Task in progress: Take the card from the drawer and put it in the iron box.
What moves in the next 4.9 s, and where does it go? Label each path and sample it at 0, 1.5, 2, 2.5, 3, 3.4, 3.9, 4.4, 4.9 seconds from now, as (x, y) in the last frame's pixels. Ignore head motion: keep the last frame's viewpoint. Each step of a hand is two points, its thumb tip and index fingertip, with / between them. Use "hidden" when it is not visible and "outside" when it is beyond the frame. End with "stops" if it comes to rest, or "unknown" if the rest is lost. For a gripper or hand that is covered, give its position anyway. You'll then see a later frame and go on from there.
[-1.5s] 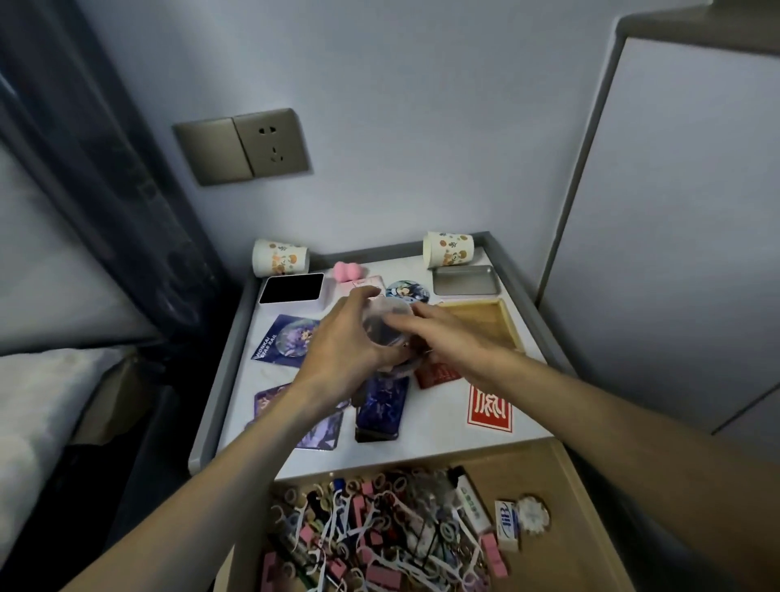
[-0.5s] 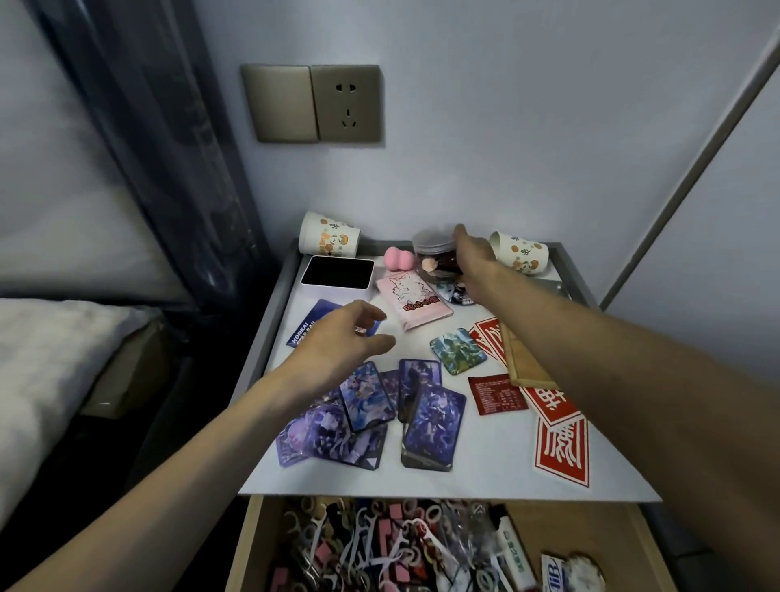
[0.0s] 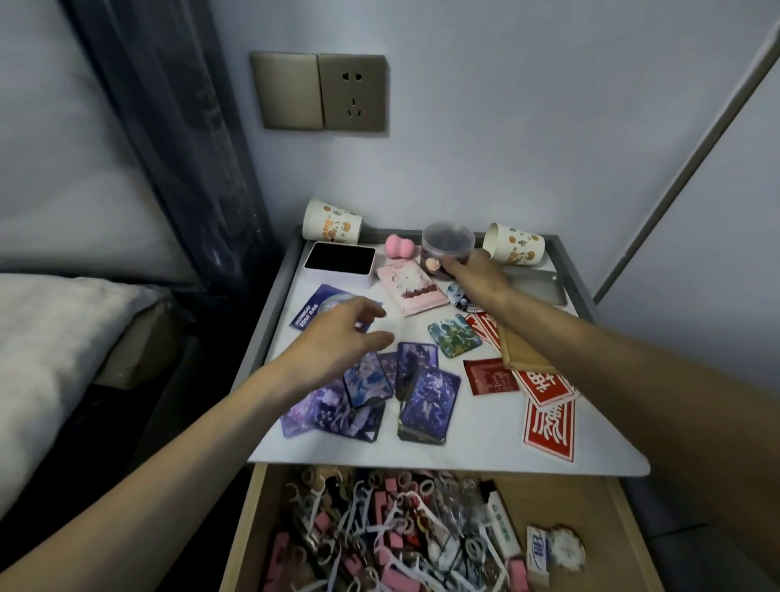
pile of mini hangers and pink clips: (392, 531) (430, 580) (438, 578) (433, 583) (443, 589) (452, 590) (458, 590) outside outside
left hand: (392, 334)/(385, 313) (258, 496)/(258, 470) (265, 500)/(255, 482) (267, 498)/(258, 482) (267, 502)/(260, 481) (267, 503)/(259, 481) (264, 503)/(258, 480) (237, 509)/(249, 472) (240, 514)/(245, 481)
right hand: (436, 261)/(446, 269) (349, 557)/(364, 522) outside/(276, 577) outside outside/(326, 585) outside (353, 527)/(357, 487) (393, 568)/(402, 562) outside/(377, 589)

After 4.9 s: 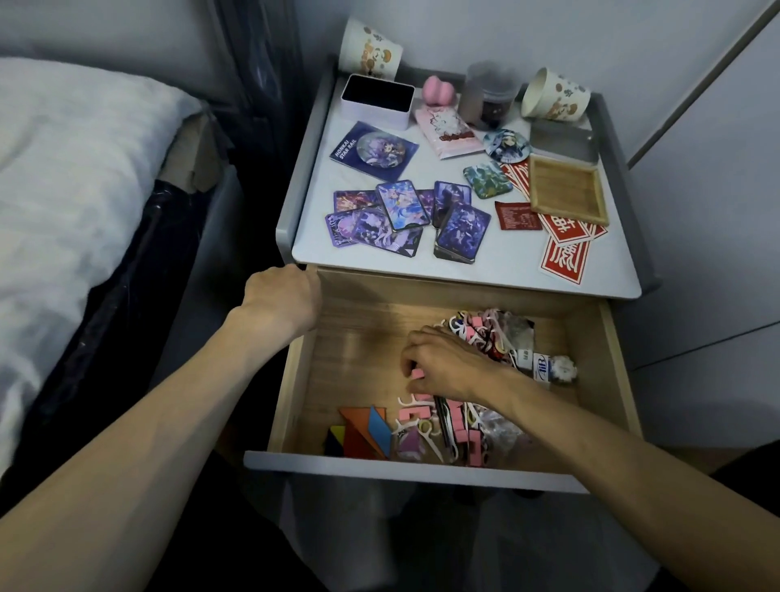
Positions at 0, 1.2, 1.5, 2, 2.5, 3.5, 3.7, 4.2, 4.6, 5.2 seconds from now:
white tin box: (378, 99) (366, 85) (379, 126) (369, 193) (340, 180) (294, 176) (299, 177) (453, 255) (474, 254) (471, 256)
stack of blue-purple character cards: (462, 232) (462, 232) (462, 232) (462, 232) (459, 226) (386, 191) (403, 191) (491, 244) (499, 249) (472, 263)
left hand: (299, 303)/(298, 283) (307, 131)/(315, 139) (366, 128)/(379, 146) (349, 187)/(358, 186) (332, 182)/(337, 170) (294, 177)/(303, 167) (298, 171)/(307, 162) (448, 232)/(457, 230) (470, 239)/(473, 233) (465, 245)/(469, 237)
right hand: (403, 386)/(404, 371) (384, 109)/(389, 97) (402, 178)/(409, 168) (440, 236)/(461, 193) (437, 238)/(471, 188) (373, 216)/(401, 161) (395, 187)/(419, 155) (485, 237)/(478, 230) (488, 239)/(486, 226) (475, 244)/(477, 256)

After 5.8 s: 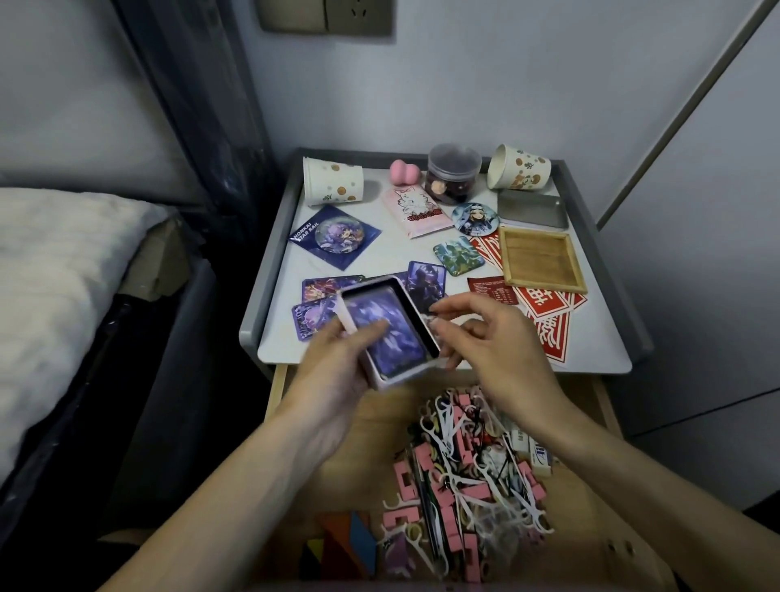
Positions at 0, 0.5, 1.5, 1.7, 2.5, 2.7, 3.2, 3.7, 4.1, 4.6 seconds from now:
white tin box: (388, 331) (199, 259) (198, 258) (196, 260) (409, 355) (423, 359) (411, 363) (422, 373) (370, 328) (231, 274)
stack of blue-purple character cards: (389, 331) (197, 257) (194, 254) (192, 257) hidden hidden hidden hidden hidden hidden
bunch of lilac character cards: (313, 319) (322, 319) (308, 320) (297, 319) (444, 348) (451, 355) (451, 363) (428, 374) (371, 328) (221, 270)
left hand: (388, 328)/(388, 313) (205, 253)/(212, 246) (200, 252)/(203, 245) (197, 255)/(200, 247) (409, 344)/(414, 329) (424, 348)/(424, 331) (420, 354)/(419, 335) (426, 366)/(424, 344) (364, 322)/(363, 305) (235, 267)/(245, 255)
right hand: (438, 326)/(431, 308) (340, 343)/(356, 294) (336, 343)/(324, 284) (327, 333)/(319, 290) (442, 337)/(438, 328) (441, 341)/(438, 332) (447, 340)/(449, 352) (425, 352)/(438, 359) (436, 338)/(439, 326) (384, 306)/(380, 268)

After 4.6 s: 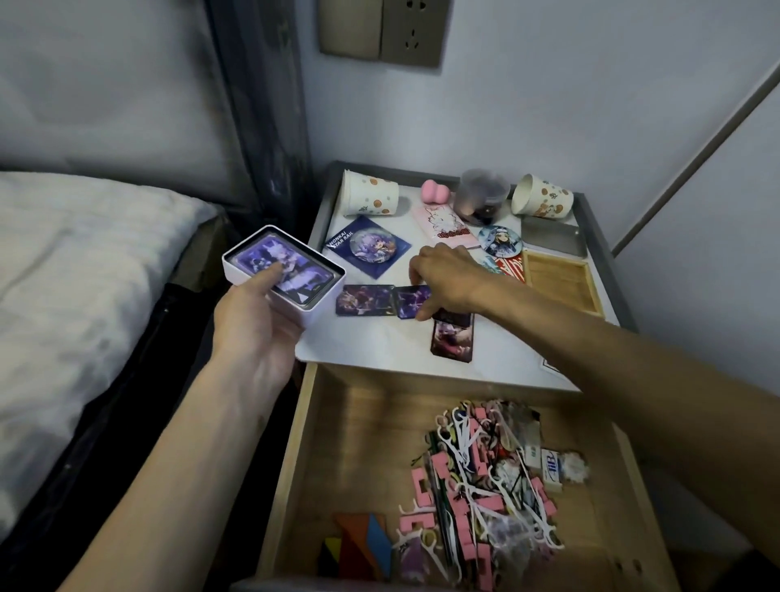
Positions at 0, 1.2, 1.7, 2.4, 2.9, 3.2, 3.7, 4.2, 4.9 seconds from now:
white tin box: (284, 273) (295, 281) (442, 368) (445, 363) (463, 381) (468, 385) (462, 379) (455, 373) (359, 293)
purple character card: (413, 302) (421, 286) (506, 385) (525, 339) (511, 384) (495, 382) (482, 377) (471, 373) (362, 290)
purple and orange character card: (364, 300) (387, 269) (436, 356) (438, 357) (444, 368) hidden hidden hidden hidden
pair of dark character cards: (452, 332) (452, 332) (452, 332) (452, 332) (452, 332) (452, 332) (452, 332) (452, 332) (443, 317)
left hand: (292, 267)/(296, 257) (298, 274)/(303, 265) (447, 363)/(445, 346) (444, 359)/(444, 347) (467, 375)/(468, 355) (470, 381)/(472, 358) (461, 370)/(465, 357) (454, 363)/(455, 354) (361, 289)/(358, 274)
right hand: (414, 316)/(412, 280) (405, 266)/(408, 270) (476, 356)/(472, 355) (520, 340)/(510, 342) (489, 357)/(494, 340) (468, 353)/(485, 331) (459, 364)/(467, 318) (455, 357)/(457, 315) (424, 316)/(452, 292)

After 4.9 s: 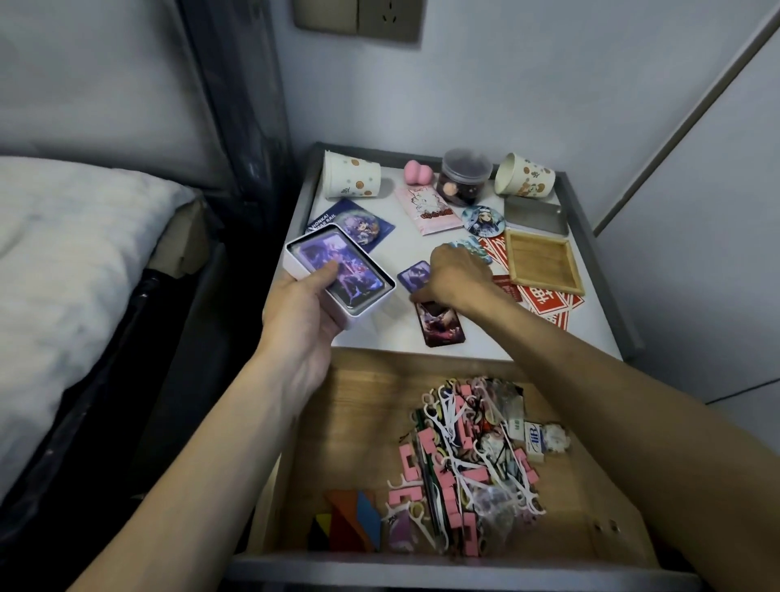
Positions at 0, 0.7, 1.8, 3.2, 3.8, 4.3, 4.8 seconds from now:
white tin box: (340, 272) (351, 273) (379, 290) (394, 297) (406, 309) (411, 284) (413, 283)
tin lid with picture: (536, 215) (536, 215) (536, 215) (536, 215) (536, 215) (521, 210) (533, 193)
pair of dark character cards: (427, 297) (430, 309) (403, 272) (396, 292) (410, 301) (414, 275) (417, 274)
left hand: (341, 268)/(339, 254) (352, 267)/(351, 253) (381, 281)/(385, 270) (392, 290)/(400, 283) (403, 295)/(411, 291) (405, 276)/(413, 273) (408, 274)/(415, 271)
right hand: (408, 296)/(435, 272) (412, 326)/(448, 306) (397, 265)/(399, 265) (408, 322)/(387, 256) (417, 329)/(390, 258) (528, 215)/(529, 213) (531, 203)/(532, 197)

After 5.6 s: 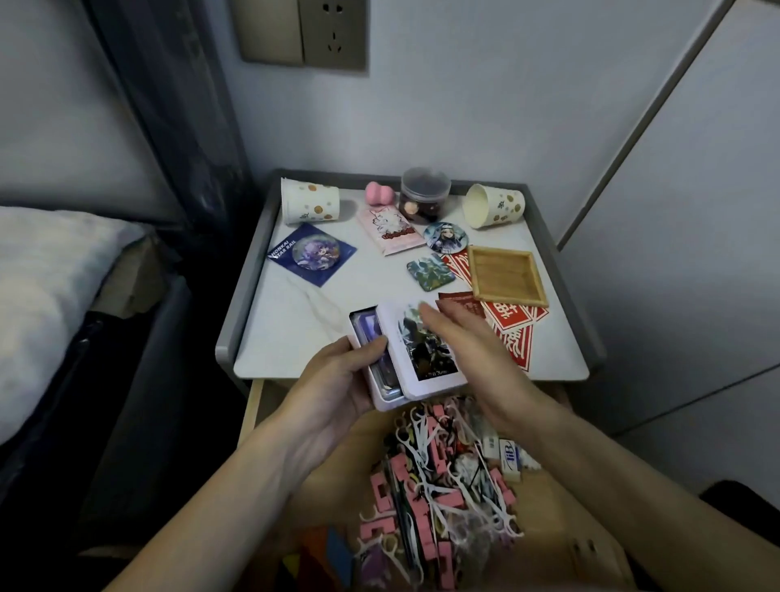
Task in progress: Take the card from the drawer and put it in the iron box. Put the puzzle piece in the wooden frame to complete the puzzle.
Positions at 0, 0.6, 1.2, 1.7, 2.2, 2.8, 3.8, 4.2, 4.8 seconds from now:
white tin box: (381, 359) (383, 359) (386, 362) (367, 321) (363, 384) (318, 435) (307, 423) (320, 430) (320, 430)
tin lid with picture: (423, 348) (407, 338) (394, 347) (369, 317) (363, 381) (316, 432) (307, 419) (320, 427) (320, 427)
left hand: (389, 343)/(399, 335) (383, 319)/(409, 322) (392, 340)/(405, 332) (357, 315)/(370, 303) (336, 308)/(324, 363) (259, 398)/(230, 392) (256, 408)/(254, 398) (319, 380)/(296, 394) (376, 366)/(380, 379)
right hand: (413, 315)/(419, 301) (384, 368)/(420, 302) (379, 378)/(412, 298) (399, 341)/(394, 341) (390, 384)/(374, 391) (338, 437)/(340, 443) (323, 424)/(338, 436) (428, 350)/(423, 342) (481, 298)/(490, 294)

